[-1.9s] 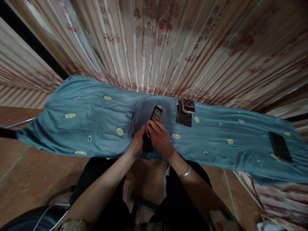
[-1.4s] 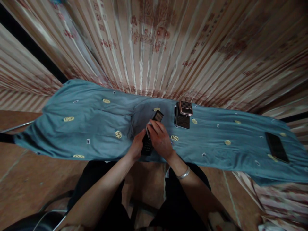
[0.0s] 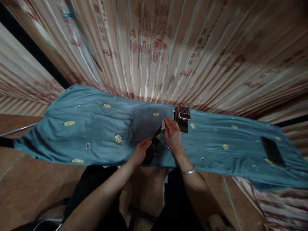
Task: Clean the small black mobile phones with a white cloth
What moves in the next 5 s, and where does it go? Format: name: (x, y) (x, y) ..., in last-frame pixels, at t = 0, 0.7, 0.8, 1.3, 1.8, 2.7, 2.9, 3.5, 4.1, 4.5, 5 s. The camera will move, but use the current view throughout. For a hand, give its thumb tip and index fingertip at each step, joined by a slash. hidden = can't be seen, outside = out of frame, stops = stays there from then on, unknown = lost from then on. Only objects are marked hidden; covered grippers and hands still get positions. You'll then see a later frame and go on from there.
black flip phone: (155, 142) (154, 139) (153, 137) (148, 135) (149, 134) (144, 131) (141, 129) (140, 126) (134, 124) (138, 127) (139, 126)
white cloth: (164, 124) (168, 124) (166, 126) (156, 130) (156, 130) (151, 134) (148, 138) (147, 138) (142, 144) (134, 148) (137, 148)
left hand: (155, 139)/(156, 139) (151, 138)/(153, 137) (150, 137)/(153, 136) (146, 133)/(150, 132) (146, 133)/(149, 132) (142, 129)/(144, 129) (138, 127)/(140, 126) (136, 126)/(142, 124) (129, 124)/(137, 120) (133, 127)/(144, 123) (133, 127)/(143, 124)
right hand: (167, 126)/(161, 118) (167, 121)/(164, 122) (164, 124)/(162, 127) (156, 128)/(154, 133) (156, 128)/(153, 133) (149, 132)/(147, 138) (146, 135)/(143, 140) (146, 136)/(143, 141) (145, 143)/(138, 139) (137, 149)/(130, 141) (139, 147)/(131, 139)

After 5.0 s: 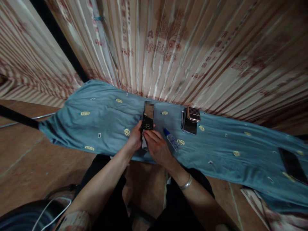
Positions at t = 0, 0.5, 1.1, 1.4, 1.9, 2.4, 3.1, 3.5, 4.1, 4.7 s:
black flip phone: (148, 122) (150, 122) (151, 123) (148, 122) (148, 123) (151, 123) (155, 122) (149, 122) (148, 123) (154, 124)
white cloth: (144, 142) (146, 140) (151, 131) (149, 135) (149, 136) (151, 133) (149, 135) (144, 140) (151, 134) (149, 133)
left hand: (142, 122)/(152, 121) (145, 122)/(151, 123) (148, 122)/(149, 125) (146, 120)/(149, 123) (143, 121)/(152, 121) unknown
right hand: (146, 141)/(139, 133) (148, 139)/(141, 131) (154, 134)/(149, 127) (152, 137)/(145, 130) (152, 137)/(146, 130) (154, 136)/(147, 128) (153, 136)/(146, 128) (145, 141)/(140, 134) (152, 135)/(147, 129) (151, 135)/(146, 129)

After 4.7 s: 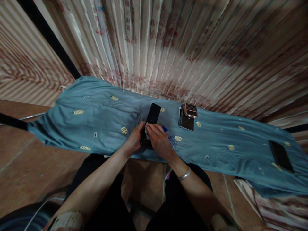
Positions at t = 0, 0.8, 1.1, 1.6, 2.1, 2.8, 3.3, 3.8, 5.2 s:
black flip phone: (151, 121) (148, 122) (152, 122) (151, 122) (150, 123) (146, 121) (142, 119) (145, 121) (154, 130)
white cloth: (146, 131) (144, 137) (147, 132) (145, 136) (144, 136) (140, 142) (145, 138) (149, 135) (168, 124)
right hand: (149, 133)/(144, 127) (145, 137)/(141, 131) (149, 134)/(143, 128) (146, 137)/(140, 130) (146, 137)/(140, 130) (142, 143)/(136, 136) (146, 141)/(140, 133) (151, 135)/(144, 130) (168, 120)/(167, 120)

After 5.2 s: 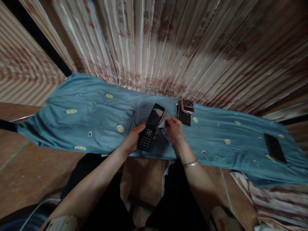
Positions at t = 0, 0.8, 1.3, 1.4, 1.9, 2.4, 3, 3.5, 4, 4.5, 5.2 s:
black flip phone: (151, 127) (148, 126) (142, 129) (142, 129) (144, 132) (143, 135) (143, 134) (142, 132) (145, 135) stops
white cloth: (165, 121) (163, 122) (153, 129) (152, 131) (157, 125) (145, 129) (145, 129) (146, 128) (146, 127) (144, 134) (146, 130)
left hand: (146, 126)/(153, 126) (142, 124)/(148, 122) (136, 121)/(144, 118) (135, 120)/(142, 116) (139, 121)/(145, 118) (142, 122)/(149, 119) (143, 120)/(149, 119) (141, 118)/(147, 118) (145, 118)/(150, 121) (144, 118)/(150, 119) unknown
right hand: (165, 117)/(164, 117) (164, 117)/(162, 115) (156, 126)/(151, 122) (154, 128)/(148, 123) (159, 125)/(152, 120) (148, 132)/(140, 125) (148, 133)/(140, 123) (150, 132)/(142, 123) (150, 132)/(142, 122) (147, 136)/(139, 128) (151, 131)/(143, 121)

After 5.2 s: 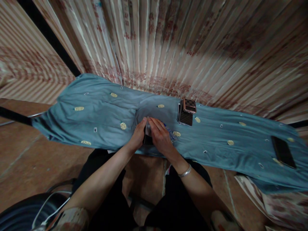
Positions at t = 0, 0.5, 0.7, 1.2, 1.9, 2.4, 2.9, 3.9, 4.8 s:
black flip phone: (147, 132) (148, 132) (147, 130) (146, 128) (145, 126) (147, 124) (150, 129) (145, 121) (150, 124)
white cloth: (148, 128) (152, 127) (151, 126) (151, 126) (148, 131) (145, 133) (149, 125) (144, 130) (154, 122)
right hand: (153, 129)/(145, 119) (156, 126)/(149, 118) (156, 127)/(150, 119) (154, 126)/(150, 119) (151, 130)/(146, 124) (148, 132)/(142, 125) (150, 128)/(147, 119) (147, 136)/(141, 128) (156, 127)/(152, 118)

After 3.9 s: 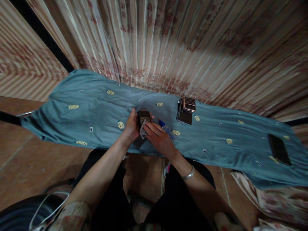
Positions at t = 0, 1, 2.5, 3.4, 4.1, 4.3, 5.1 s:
black flip phone: (143, 119) (149, 122) (185, 121) (185, 118) stops
white cloth: (143, 130) (153, 121) (190, 128) (190, 126) (195, 123) (196, 121) (195, 119)
left hand: (133, 107)/(148, 108) (146, 111)/(154, 111) (182, 125)/(183, 120) (183, 125)/(183, 117) (185, 125)/(184, 118) (182, 125)/(182, 116) (184, 129)/(183, 122)
right hand: (146, 135)/(139, 127) (155, 126)/(150, 117) (190, 124)/(187, 125) (189, 121)/(189, 130) (193, 121)/(191, 125) (195, 119)/(193, 121) (195, 116)/(192, 119)

